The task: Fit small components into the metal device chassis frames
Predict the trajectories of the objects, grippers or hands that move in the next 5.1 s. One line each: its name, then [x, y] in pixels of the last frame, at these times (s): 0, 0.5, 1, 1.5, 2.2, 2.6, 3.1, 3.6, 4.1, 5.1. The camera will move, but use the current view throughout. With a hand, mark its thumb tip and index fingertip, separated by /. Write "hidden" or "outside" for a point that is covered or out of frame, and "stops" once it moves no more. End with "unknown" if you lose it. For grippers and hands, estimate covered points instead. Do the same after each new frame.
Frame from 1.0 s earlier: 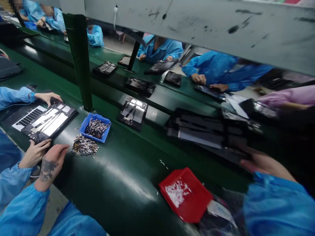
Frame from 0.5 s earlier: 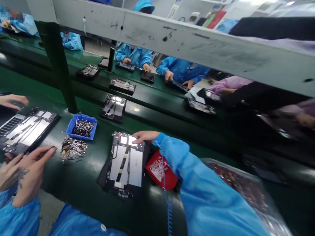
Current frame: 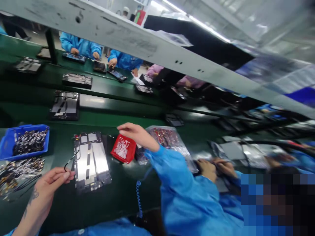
thin black flex cable: [70, 161] [92, 164] [93, 162] [104, 162] [100, 168] [100, 168] [108, 155] [130, 141] [126, 142] [126, 143]
left hand: [70, 174]/[68, 171] [93, 173]/[90, 172] [91, 174]/[89, 173] [106, 171]/[102, 171] [99, 168]/[99, 171] [100, 168]/[100, 170] [109, 161]/[105, 157] [130, 146]/[130, 146] [124, 143]/[127, 143] [125, 146]/[128, 148]
right hand: [119, 133]/[117, 130] [143, 161]/[143, 162] [147, 160]/[146, 164] [124, 171]/[123, 176] [103, 170]/[102, 172] [103, 169]/[103, 172] [115, 153]/[110, 150] [130, 138]/[129, 142] [128, 142]/[125, 144] [130, 142]/[128, 144]

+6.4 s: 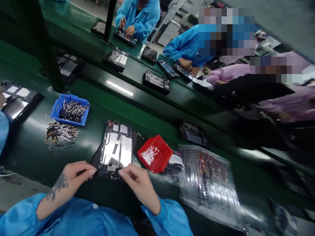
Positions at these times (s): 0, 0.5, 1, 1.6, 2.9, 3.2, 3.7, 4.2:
thin black flex cable: [114, 170] [107, 148] [105, 146] [105, 146] [107, 143] [110, 142] stops
left hand: [91, 168]/[94, 172] [97, 145]/[99, 145] [102, 146]/[102, 141] [102, 146]/[103, 141] [103, 146]/[107, 148] [103, 146]/[110, 145] stops
right hand: [120, 171]/[121, 179] [108, 147]/[114, 153] [108, 145]/[110, 151] [108, 145]/[109, 151] [108, 140]/[110, 143] [112, 137]/[112, 140] [112, 137]/[112, 139] [111, 137]/[113, 138]

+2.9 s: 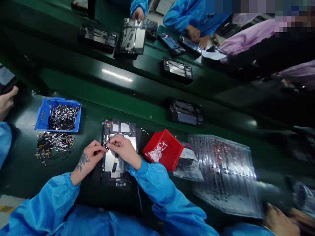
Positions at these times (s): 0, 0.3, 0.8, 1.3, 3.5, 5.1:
black and silver device chassis: [186, 112] [186, 112] [186, 112] [186, 112] [134, 137] [115, 155]
left hand: [102, 151]/[107, 153] [102, 152]/[111, 149] [102, 152]/[111, 149] [103, 152]/[112, 149] [38, 152]/[40, 152] unknown
right hand: [107, 144]/[109, 147] [111, 140]/[111, 144] [111, 139]/[112, 142] [110, 140]/[113, 140] [151, 116]/[145, 113] [179, 173]/[176, 175]

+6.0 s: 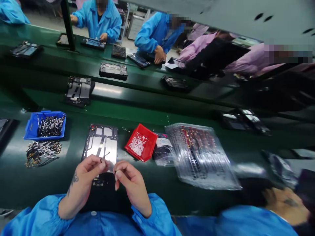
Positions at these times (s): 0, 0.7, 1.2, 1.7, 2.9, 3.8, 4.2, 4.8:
thin black flex cable: [106, 157] [112, 157] [111, 157] [116, 156] [150, 138] [144, 145] [143, 145] [140, 142]
left hand: [106, 163]/[104, 164] [109, 160]/[106, 159] [109, 158]/[106, 157] [115, 156]/[110, 157] [147, 140]/[150, 141] [141, 145]/[144, 148] [139, 146]/[144, 147] [139, 142]/[141, 145]
right hand: [117, 170]/[116, 174] [114, 158]/[111, 160] [113, 156]/[112, 161] [119, 158]/[116, 161] [155, 138]/[154, 136] [148, 147]/[143, 146] [151, 144]/[148, 149] [148, 142]/[146, 144]

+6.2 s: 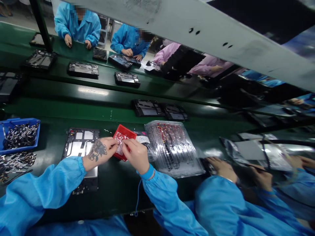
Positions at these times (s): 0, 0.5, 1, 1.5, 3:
thin black flex cable: [120, 144] [105, 143] [74, 161] [66, 155] [73, 149]
left hand: [116, 144]/[121, 147] [108, 137]/[109, 137] [75, 161]/[73, 172] [59, 157]/[61, 159] [64, 156]/[73, 153]
right hand: [124, 142]/[122, 144] [106, 147]/[107, 147] [75, 158]/[79, 166] [70, 154]/[74, 160] [74, 145]/[74, 147]

